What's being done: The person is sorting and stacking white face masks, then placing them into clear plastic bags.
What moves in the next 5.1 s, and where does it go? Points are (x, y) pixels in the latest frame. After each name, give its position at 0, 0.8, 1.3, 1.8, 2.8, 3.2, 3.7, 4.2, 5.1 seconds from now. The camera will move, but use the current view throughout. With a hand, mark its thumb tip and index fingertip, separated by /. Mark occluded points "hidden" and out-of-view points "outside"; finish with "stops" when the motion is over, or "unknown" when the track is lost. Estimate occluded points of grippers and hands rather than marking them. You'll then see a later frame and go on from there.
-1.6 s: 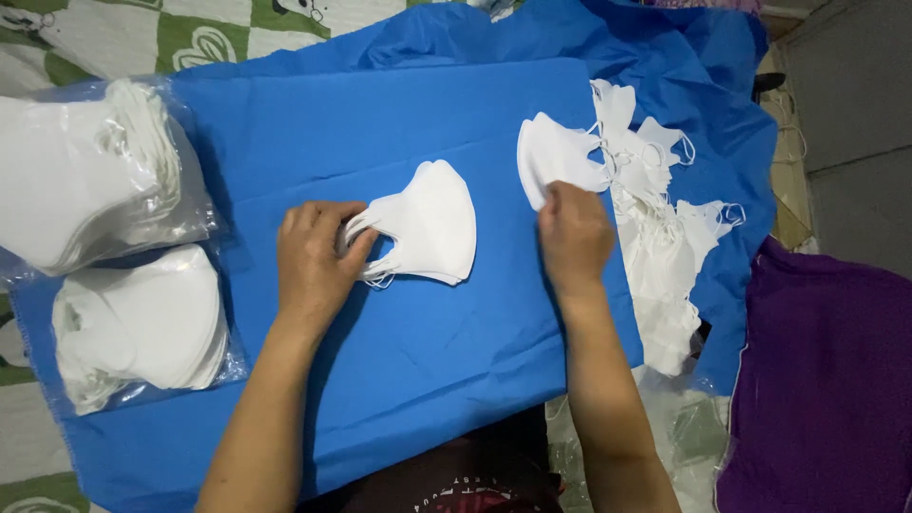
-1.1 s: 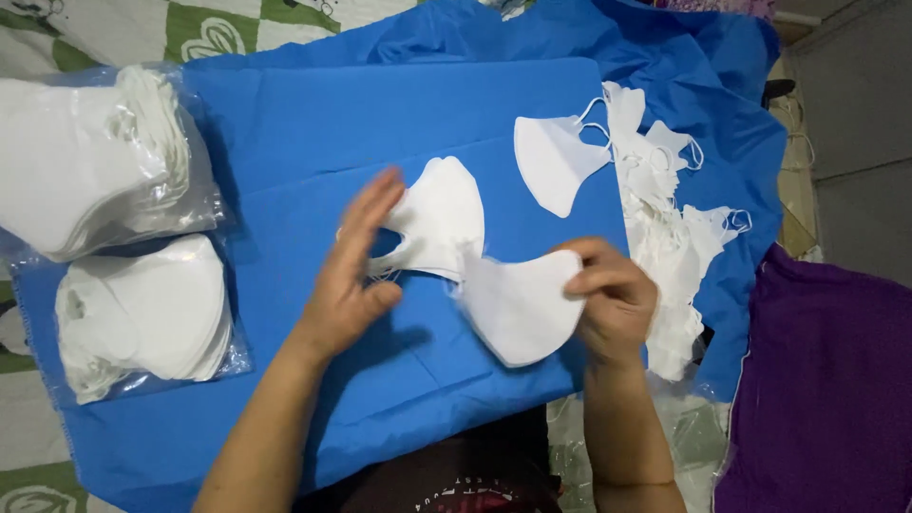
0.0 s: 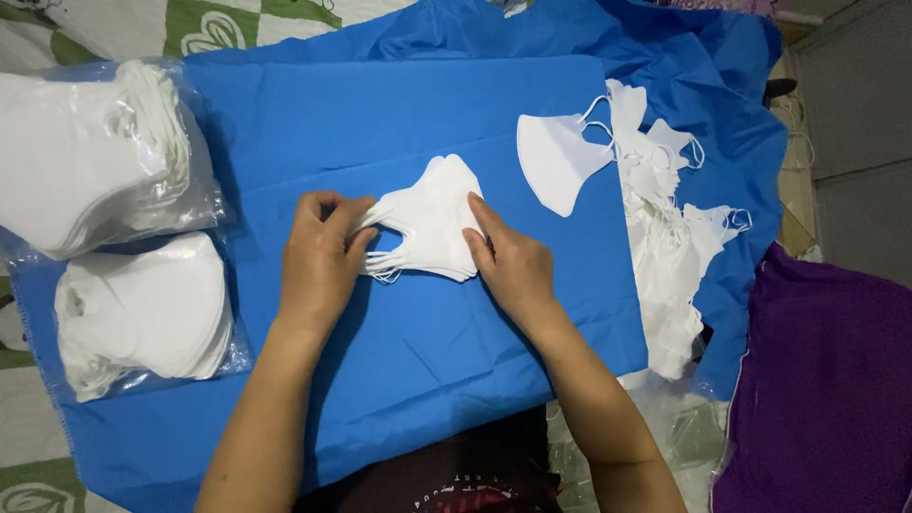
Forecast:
white face mask: (557, 161) (559, 148) (472, 301) (452, 270) (434, 220) (429, 230) stops
bunch of loose white face masks: (646, 178) (646, 178) (646, 178) (646, 178) (646, 178) (646, 178) (646, 178) (650, 173) (616, 155)
left hand: (373, 235)/(370, 205) (384, 226)/(363, 189) (373, 308)/(391, 193) (409, 291)/(401, 218) (369, 227)/(371, 198) (365, 233)/(374, 204) stops
right hand: (467, 232)/(473, 197) (550, 184)/(549, 186) (514, 279)/(509, 285) (497, 253)/(488, 261) (479, 228)/(474, 192) (649, 221)/(679, 196) (594, 229)/(626, 195) (654, 212)/(648, 190) (559, 170)/(560, 131)

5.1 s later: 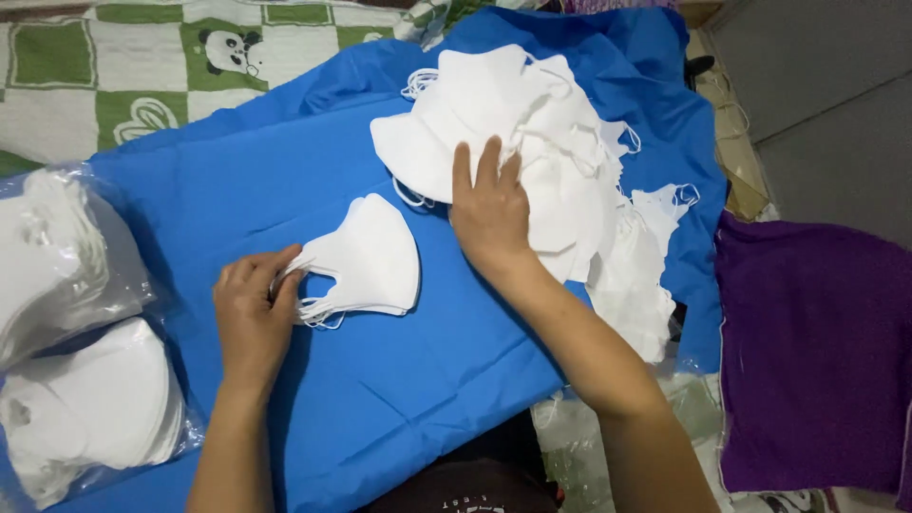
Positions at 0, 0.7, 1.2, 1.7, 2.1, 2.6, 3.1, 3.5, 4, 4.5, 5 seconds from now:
white face mask: hidden (439, 165) (430, 206) (366, 267) (341, 259) (346, 254) (356, 253) (356, 253) (356, 253) hidden hidden
white face mask: hidden hidden hidden (454, 153) (454, 153) (454, 153) (454, 153) (452, 146) (468, 343) (360, 281) (351, 252)
left hand: (299, 276)/(300, 248) (286, 282)/(290, 254) (286, 289)/(262, 230) (320, 293)/(319, 281) (281, 273)/(266, 245) (299, 273)/(292, 242) (302, 273)/(291, 245) (312, 276)/(282, 235) (301, 323)/(293, 238) (338, 302)/(324, 291) (288, 269)/(275, 251)
right hand: (473, 178)/(461, 143) (438, 199)/(415, 176) (482, 222)/(486, 200) (411, 275)/(420, 220) (389, 249)/(382, 212) (380, 252)/(377, 215) (404, 236)/(400, 210) (429, 190)/(421, 166) (500, 314)/(499, 331) (410, 279)/(406, 212) (391, 248)/(382, 215)

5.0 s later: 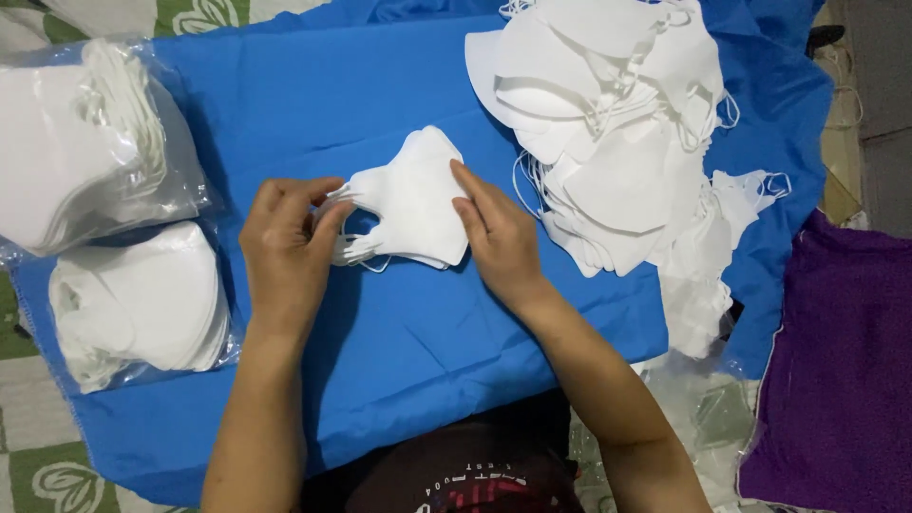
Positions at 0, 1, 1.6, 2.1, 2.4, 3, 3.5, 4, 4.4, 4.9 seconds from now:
white face mask: (549, 67) (561, 75) (543, 99) (423, 241) (420, 234) (417, 203) stops
white face mask: (618, 187) (618, 187) (618, 187) (618, 187) (618, 187) (618, 187) (618, 187) (618, 187) (636, 189) (644, 286)
left hand: (348, 203)/(338, 180) (370, 213)/(335, 168) (365, 215)/(325, 168) (405, 269)/(404, 231) (381, 249)/(379, 207) (345, 209)/(342, 180) (353, 214)/(335, 200) (364, 219)/(318, 170) (363, 211)/(319, 161) (342, 230)/(330, 163)
right hand: (458, 199)/(455, 161) (548, 74)/(540, 76) (544, 83)/(537, 78) (442, 225)/(450, 147) (459, 223)/(463, 160) (467, 205)/(445, 174) (469, 208)/(453, 174) (576, 230)/(611, 191) (627, 227)/(640, 201) (652, 305)/(641, 321)

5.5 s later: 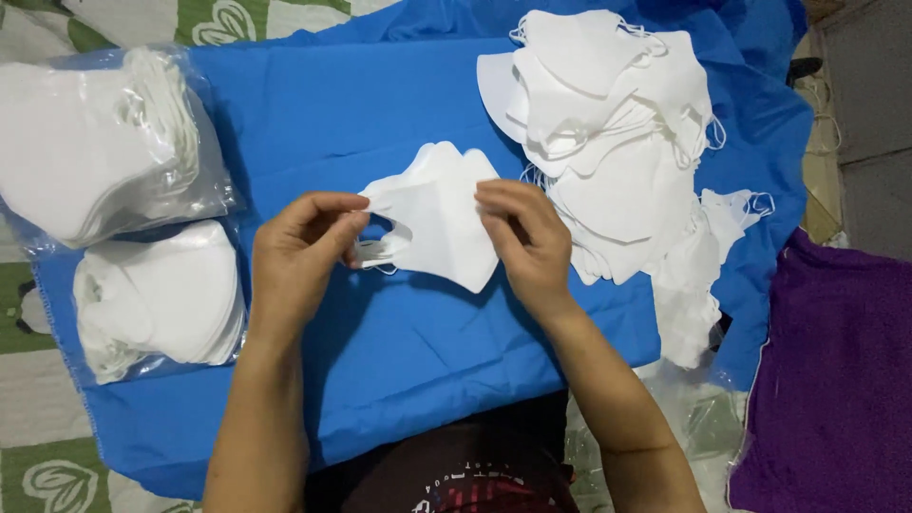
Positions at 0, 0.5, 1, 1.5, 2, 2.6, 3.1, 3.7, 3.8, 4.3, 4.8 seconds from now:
white face mask: (446, 224) (424, 207) (440, 207) (440, 207) (440, 207) hidden hidden hidden hidden hidden hidden
white face mask: (610, 197) (610, 197) (610, 197) (630, 189) (526, 300) (468, 227) (448, 206) (426, 204) (434, 205) stops
left hand: (367, 220)/(363, 201) (357, 211)/(346, 191) (373, 205)/(341, 165) (364, 198)/(347, 165) (398, 295)/(425, 192) (379, 220)/(377, 199) (364, 208)/(362, 188) (414, 217)/(395, 169) (412, 218)/(402, 179) stops
right hand: (489, 213)/(477, 199) (454, 202)/(440, 186) (575, 229)/(598, 199) (635, 223)/(626, 208) (573, 314)/(568, 351) (513, 215)/(525, 178) (493, 201)/(491, 175) (457, 199)/(451, 170) (460, 199)/(455, 168) (564, 226)/(591, 195) (596, 230)/(582, 220)

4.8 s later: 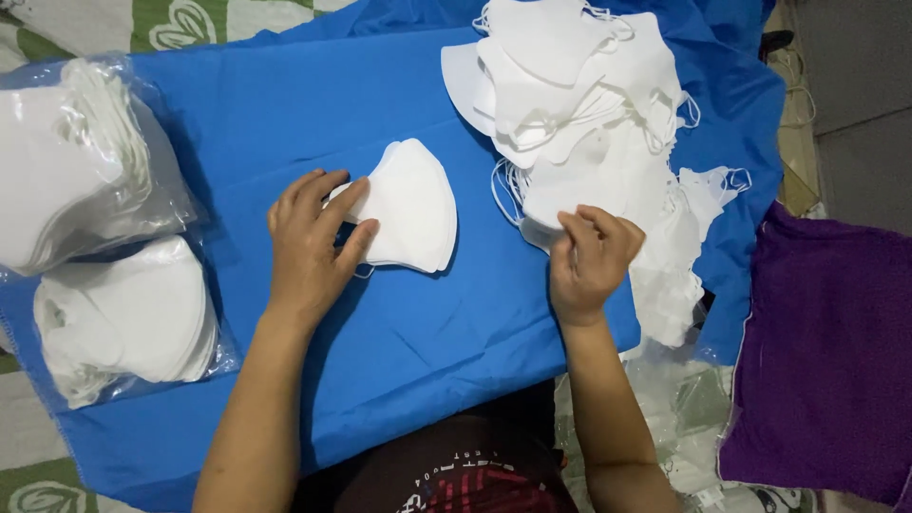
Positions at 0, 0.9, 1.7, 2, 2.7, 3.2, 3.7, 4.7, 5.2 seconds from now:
white face mask: (573, 194) (408, 217) (400, 218) (400, 213) (404, 210) (404, 211) (406, 204) hidden hidden
white face mask: (536, 97) (536, 97) (536, 97) (536, 97) (536, 97) (536, 97) (545, 112) (399, 216) (405, 210)
left hand: (379, 219)/(367, 181) (314, 240)/(316, 175) (361, 218)/(353, 193) (397, 253)/(347, 161) (399, 268)/(378, 181) (400, 273)/(379, 183) (405, 277)/(382, 180) (393, 257)/(372, 227) (337, 214)/(323, 192)
right hand: (570, 222)/(555, 213) (459, 216)/(450, 242) (461, 220)/(446, 241) (451, 207)/(433, 216) (441, 208)/(421, 214) (439, 209)/(421, 213) (479, 152)/(466, 139) (447, 254)/(453, 207) (445, 204)/(447, 158)

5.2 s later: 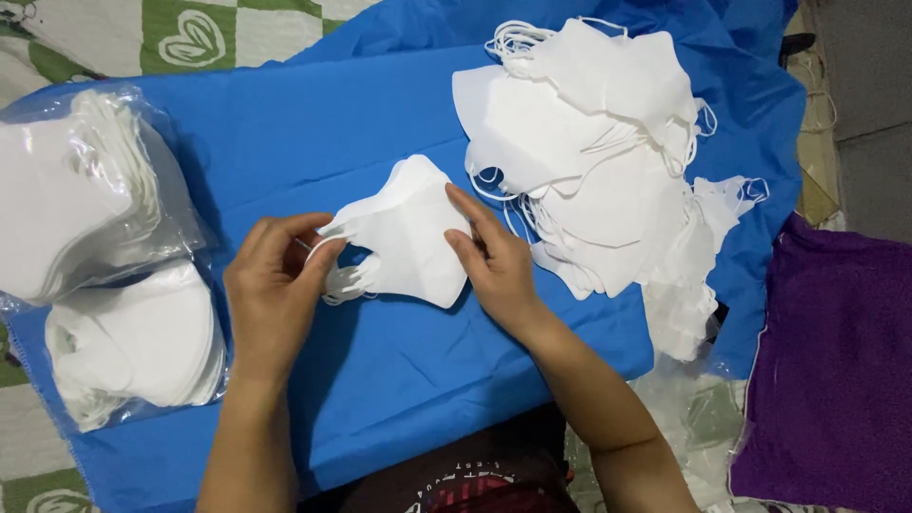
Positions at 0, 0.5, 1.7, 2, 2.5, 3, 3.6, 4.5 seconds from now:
stack of white face masks: (402, 232) (402, 232) (421, 243) (427, 276) (413, 268) (414, 267) (416, 268) (403, 279)
left hand: (345, 241)/(331, 220) (371, 234)/(362, 197) (420, 244)/(389, 208) (407, 265)/(412, 244) (401, 279)/(395, 212) (403, 288)/(399, 211) (416, 267)/(409, 235) (371, 319)/(363, 269)
right hand: (454, 229)/(456, 182) (433, 223)/(435, 185) (429, 246)/(466, 172) (423, 281)/(458, 194) (422, 274)/(457, 195) (411, 312)/(449, 214) (411, 299)/(448, 197) (437, 279)/(436, 244)

